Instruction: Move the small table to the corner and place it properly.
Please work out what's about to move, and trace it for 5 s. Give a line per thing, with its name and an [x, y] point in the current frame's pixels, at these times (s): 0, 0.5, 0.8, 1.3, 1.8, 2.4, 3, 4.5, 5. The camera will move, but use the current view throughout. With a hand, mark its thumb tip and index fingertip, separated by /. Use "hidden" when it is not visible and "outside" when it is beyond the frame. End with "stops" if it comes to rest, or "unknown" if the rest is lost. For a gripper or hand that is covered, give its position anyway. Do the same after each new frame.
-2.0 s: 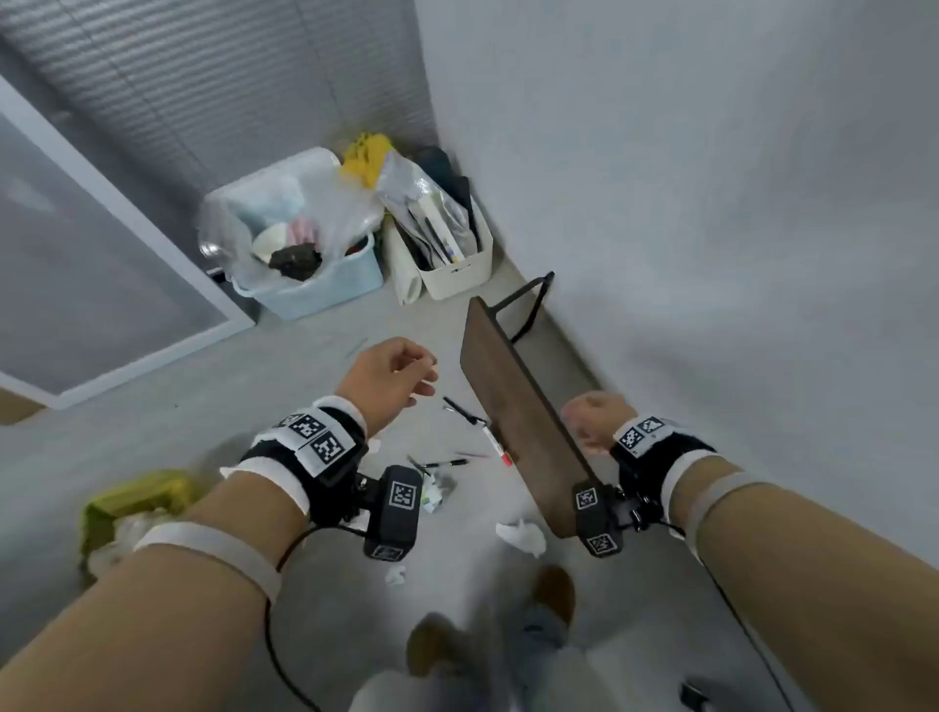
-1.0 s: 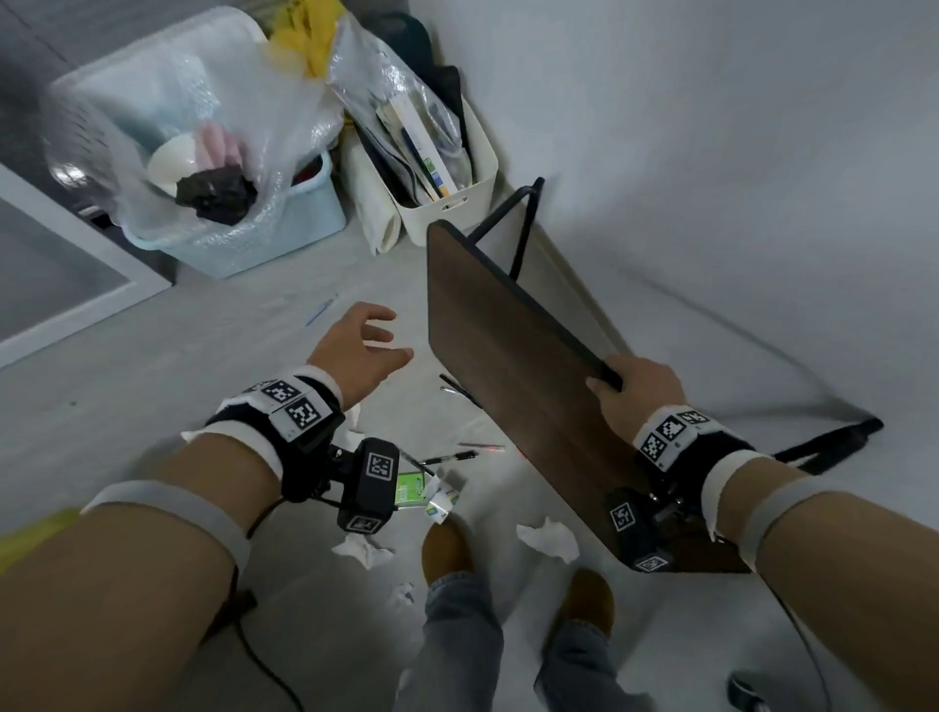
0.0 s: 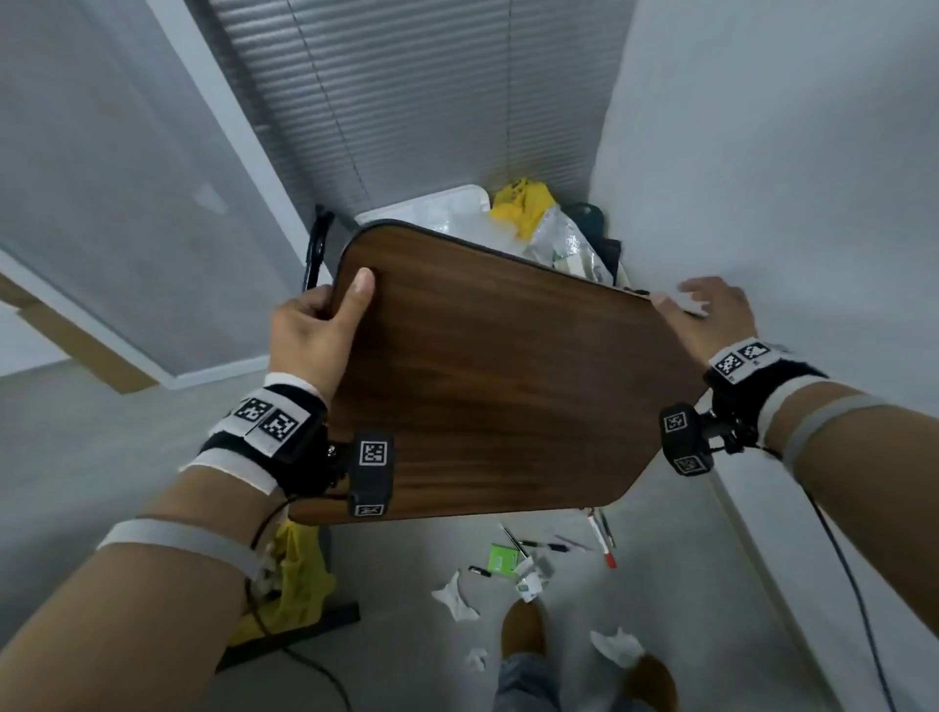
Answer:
small brown wooden folding table: [499, 379] [472, 340] [548, 398] [447, 422] [292, 414] [259, 399] [270, 399] [260, 382] [260, 382]
left hand: [371, 270]/[375, 311] [235, 163]/[252, 232] [362, 326]/[315, 359] [281, 432]/[253, 448] [141, 430]/[124, 435] [100, 398]/[97, 397] [149, 419]/[135, 427] [241, 424]/[234, 432] [321, 413]/[318, 408]
right hand: [651, 296]/[670, 297] [699, 286]/[666, 324] [703, 267]/[698, 322] [557, 288]/[580, 314] [400, 341]/[413, 346] [379, 335]/[386, 340] [344, 336]/[353, 336] [353, 355]/[356, 359] [435, 359]/[430, 356]

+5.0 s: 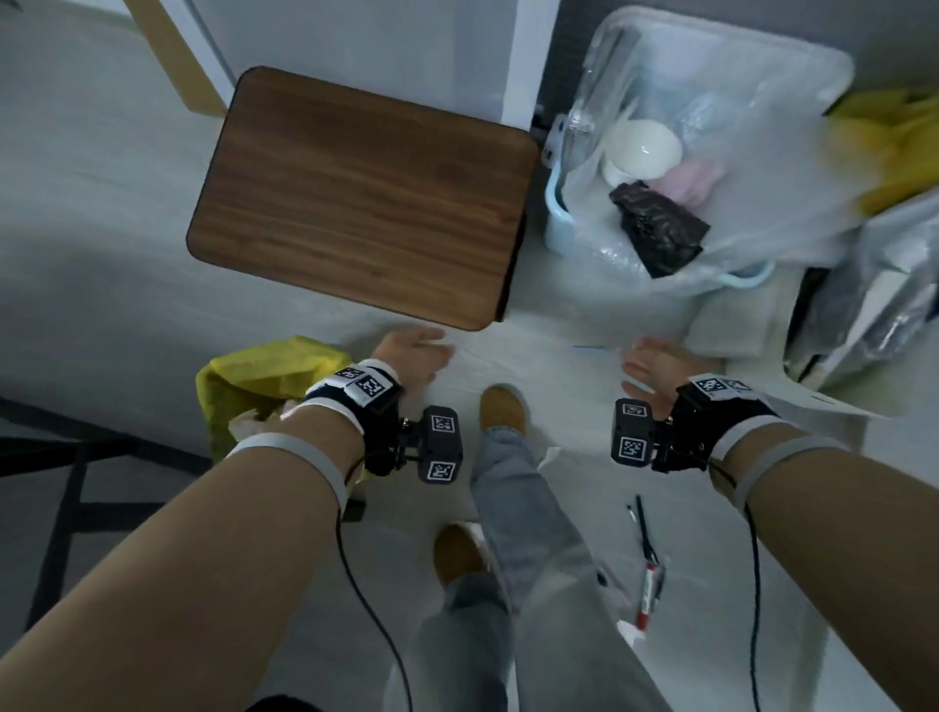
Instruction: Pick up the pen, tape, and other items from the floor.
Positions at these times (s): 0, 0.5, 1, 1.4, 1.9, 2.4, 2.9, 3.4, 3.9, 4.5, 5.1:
bunch of pens with a red marker: [647, 565] [647, 565] [647, 565] [647, 565] [647, 565] [647, 565] [675, 499] [654, 504] [713, 535] [711, 584] [683, 580]
pair of thin black pens: hidden [636, 511] [636, 511] [636, 511] [636, 511] [636, 511] [636, 511] [643, 520] [641, 530] [636, 566] [623, 556]
left hand: [452, 355]/[449, 339] [590, 546]/[590, 534] [610, 455]/[612, 451] [562, 420]/[555, 394] [552, 448]/[551, 428] [619, 514]/[632, 490] [619, 503]/[632, 492] [630, 524]/[635, 512] [639, 543]/[630, 538] [629, 573]/[636, 550] [617, 571]/[608, 558]
right hand: [648, 354]/[644, 345] [787, 570]/[778, 566] [702, 451]/[686, 440] [611, 381]/[602, 346] [610, 406]/[609, 391] [680, 525]/[682, 514] [680, 510]/[682, 513] [665, 525]/[673, 525] [716, 542]/[717, 549] [708, 591]/[709, 604] [675, 595]/[691, 606]

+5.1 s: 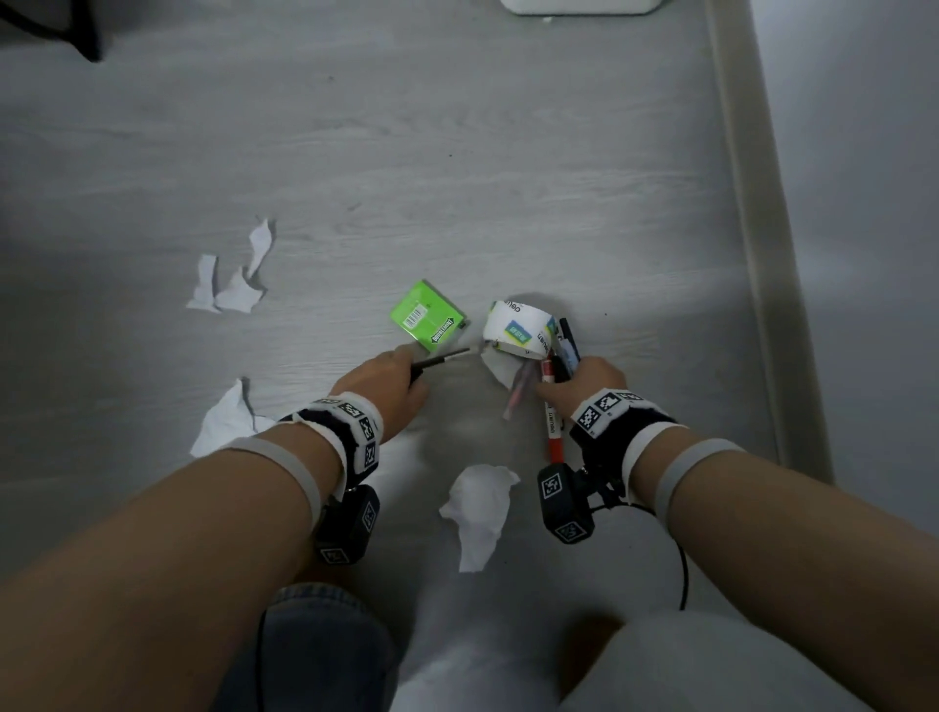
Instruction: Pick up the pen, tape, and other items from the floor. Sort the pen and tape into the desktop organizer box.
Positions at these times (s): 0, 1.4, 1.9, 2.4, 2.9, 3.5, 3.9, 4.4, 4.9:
bunch of pens with a red marker: [562, 364] [577, 315] [491, 294] hidden hidden hidden hidden hidden hidden
pair of thin black pens: [440, 360] [398, 296] [338, 295] hidden hidden hidden hidden hidden hidden
green gum pack: [428, 316] [410, 321] [358, 320] outside hidden hidden hidden hidden hidden
roll of tape: [519, 327] [519, 327] [492, 329] [261, 108] hidden hidden hidden hidden hidden
left hand: [422, 380]/[409, 370] [426, 352]/[371, 325] [372, 350]/[306, 330] outside unknown
right hand: [541, 382]/[563, 381] [555, 314]/[561, 332] [489, 320]/[493, 314] unknown

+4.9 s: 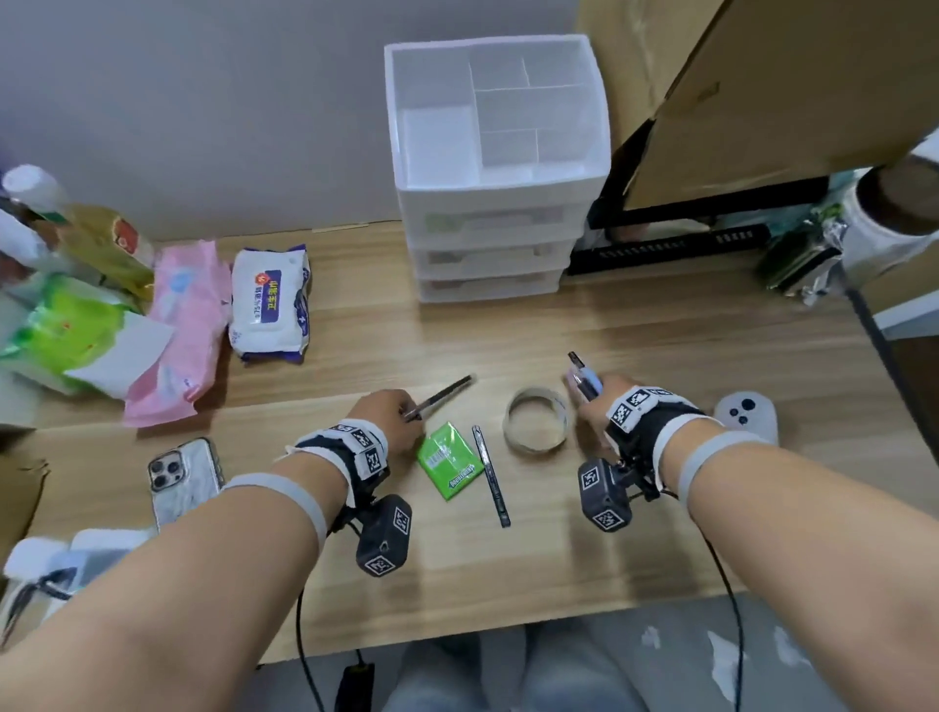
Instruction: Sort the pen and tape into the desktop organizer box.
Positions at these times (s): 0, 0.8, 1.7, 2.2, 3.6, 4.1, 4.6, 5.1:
bunch of pens with a red marker: [585, 380] [579, 418] [579, 418] [579, 418] [576, 389] [591, 354] [480, 293] [449, 296]
pair of thin black pens: [437, 398] [454, 408] [454, 408] [454, 408] [462, 385] [476, 358] [417, 319] [390, 301]
clear plastic drawer with markers: [489, 286] [489, 286] [493, 318] stops
left hand: [415, 423]/[413, 422] [456, 264]/[404, 236] [449, 238]/[415, 231] [426, 341]/[412, 341] [449, 410]/[443, 403] [462, 378]/[472, 383] [426, 335]/[433, 339] [399, 310]/[407, 317]
right hand: [570, 392]/[590, 406] [522, 302]/[519, 301] [510, 339]/[501, 356] [608, 378]/[614, 373] [557, 436]/[587, 407] [584, 385]/[580, 386] [520, 314]/[489, 303] [490, 319]/[461, 297]

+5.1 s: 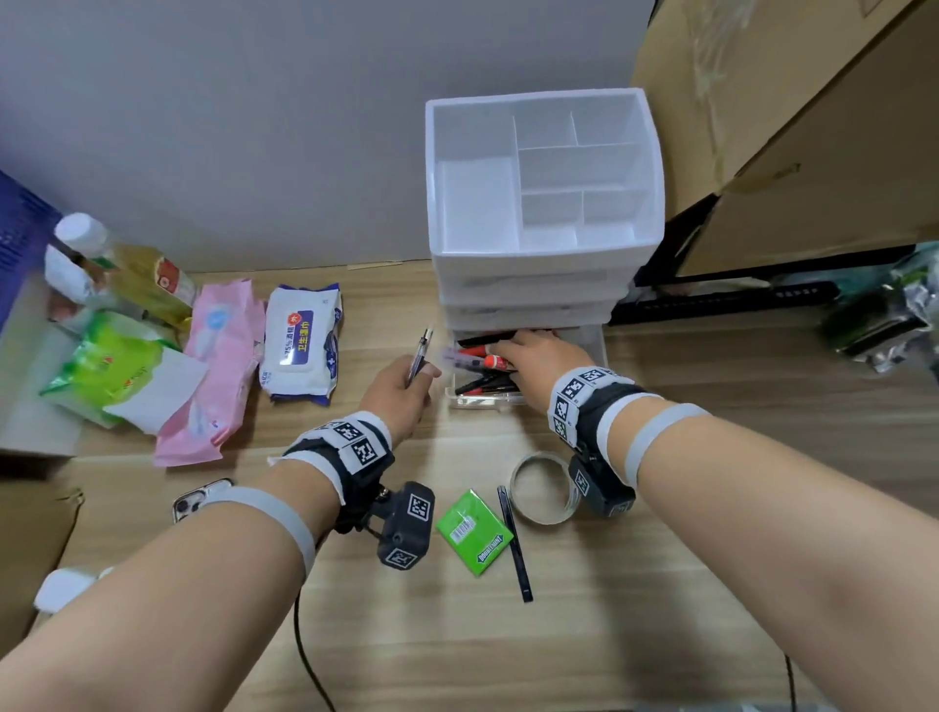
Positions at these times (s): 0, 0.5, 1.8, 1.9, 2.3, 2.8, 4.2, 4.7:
bunch of pens with a red marker: [481, 360] [490, 354] hidden hidden [531, 365] [531, 365] hidden hidden
pair of thin black pens: [420, 357] [437, 349] [559, 356] [556, 358] [534, 340] [515, 337] hidden hidden
clear plastic drawer with gum: [528, 314] [528, 314] [528, 314] [528, 314] [528, 314] [528, 314] [523, 349] [518, 391]
left hand: [428, 365]/[436, 371] [465, 359]/[446, 340] [545, 366]/[534, 358] [551, 371]/[535, 359] [483, 370]/[481, 341] [478, 385]/[461, 393] [466, 321]/[444, 294] [458, 331]/[427, 295]
right hand: [523, 376]/[494, 350] [514, 377]/[509, 345] [561, 351]/[555, 358] [558, 350]/[557, 363] [572, 342]/[561, 338] [592, 386]/[589, 381] [537, 368]/[525, 354] [533, 408]/[521, 421]

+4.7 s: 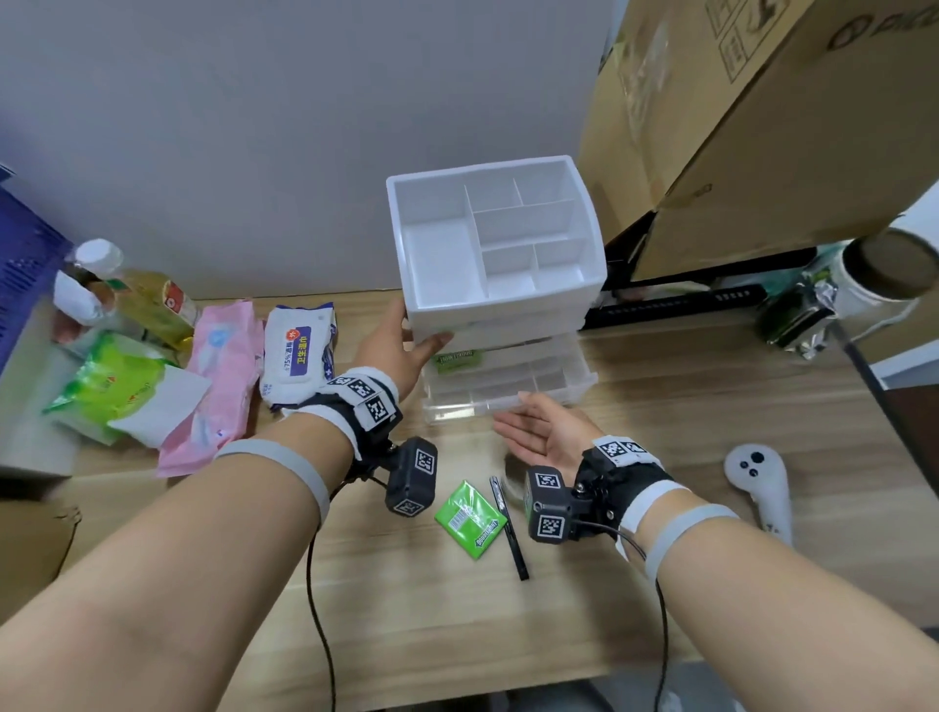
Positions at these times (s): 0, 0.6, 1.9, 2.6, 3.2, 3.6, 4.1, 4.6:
green gum pack: [471, 518] [466, 519] [446, 375] [521, 373] [534, 371] [525, 372] [500, 369] [499, 351]
clear plastic drawer with gum: [506, 376] [499, 394] stops
left hand: [451, 328]/[421, 300] [443, 413]/[433, 430] [426, 377]/[429, 378] [440, 404]/[434, 394] [442, 403]/[433, 397] [477, 409]/[472, 388] [494, 423]/[472, 396] [472, 423]/[426, 375]
right hand: [519, 393]/[508, 407] [466, 533]/[483, 509] [463, 372]/[453, 345] [538, 381]/[538, 353] [540, 365]/[555, 340] [548, 370]/[563, 364] [523, 383]/[520, 374] [587, 364]/[596, 389]

